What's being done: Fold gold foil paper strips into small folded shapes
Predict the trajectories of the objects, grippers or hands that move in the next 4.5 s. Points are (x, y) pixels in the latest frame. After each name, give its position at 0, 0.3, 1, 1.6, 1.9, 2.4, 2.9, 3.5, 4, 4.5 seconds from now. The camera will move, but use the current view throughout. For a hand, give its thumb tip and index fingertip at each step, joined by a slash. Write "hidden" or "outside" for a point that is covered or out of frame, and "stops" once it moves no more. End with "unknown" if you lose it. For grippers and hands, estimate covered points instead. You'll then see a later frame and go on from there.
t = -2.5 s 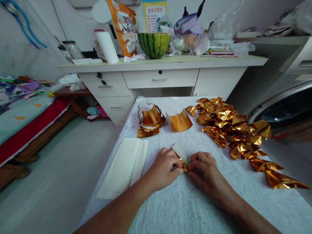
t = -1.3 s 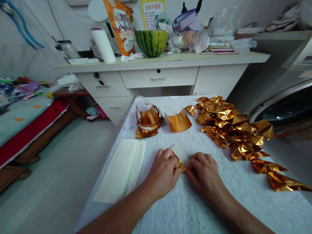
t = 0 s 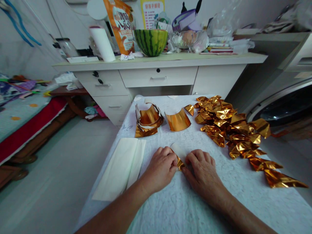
gold foil paper piece with white backing: (179, 159) (180, 160) (179, 159) (179, 158) (179, 156) (183, 153) (184, 153) (183, 155) (184, 158) (184, 159)
left hand: (175, 166)/(176, 168) (175, 166)/(177, 168) (173, 166)/(175, 155) (173, 165)/(173, 136) (174, 160)/(175, 144) (175, 153)/(177, 150) (173, 157)/(173, 153) (173, 161)/(178, 159) (171, 166)/(183, 159) (174, 167)/(186, 167)
right hand: (185, 166)/(186, 165) (190, 167)/(185, 161) (186, 167)/(188, 158) (187, 167)/(187, 158) (189, 165)/(189, 162) (192, 158)/(195, 145) (196, 152)/(200, 148) (190, 151)/(193, 150) (190, 151)/(190, 146) (190, 156)/(189, 159)

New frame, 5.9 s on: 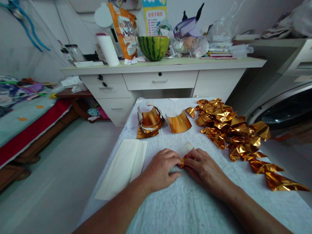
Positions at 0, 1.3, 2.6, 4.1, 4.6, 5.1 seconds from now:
left hand: (180, 174)/(182, 168) (179, 168)/(179, 173) (176, 165)/(177, 167) (175, 164)/(175, 163) stops
right hand: (186, 166)/(182, 167) (185, 165)/(186, 171) (185, 163)/(186, 168) (185, 163)/(186, 166) (182, 162)/(184, 162) (190, 164)/(180, 154)

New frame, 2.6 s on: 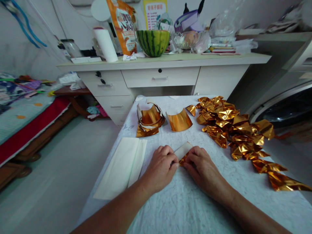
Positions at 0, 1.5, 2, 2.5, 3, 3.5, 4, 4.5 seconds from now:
left hand: (177, 164)/(177, 166) (176, 163)/(176, 162) (175, 164)/(176, 163) (173, 164)/(176, 163) (174, 164)/(176, 162) (176, 164)/(178, 152) (178, 165)/(178, 158) (179, 161)/(178, 159)
right hand: (186, 162)/(187, 167) (186, 162)/(186, 165) (182, 161)/(185, 161) (191, 163)/(181, 152) (194, 165)/(185, 152) (193, 152)/(192, 147) (193, 153)/(195, 148) (196, 152)/(199, 153)

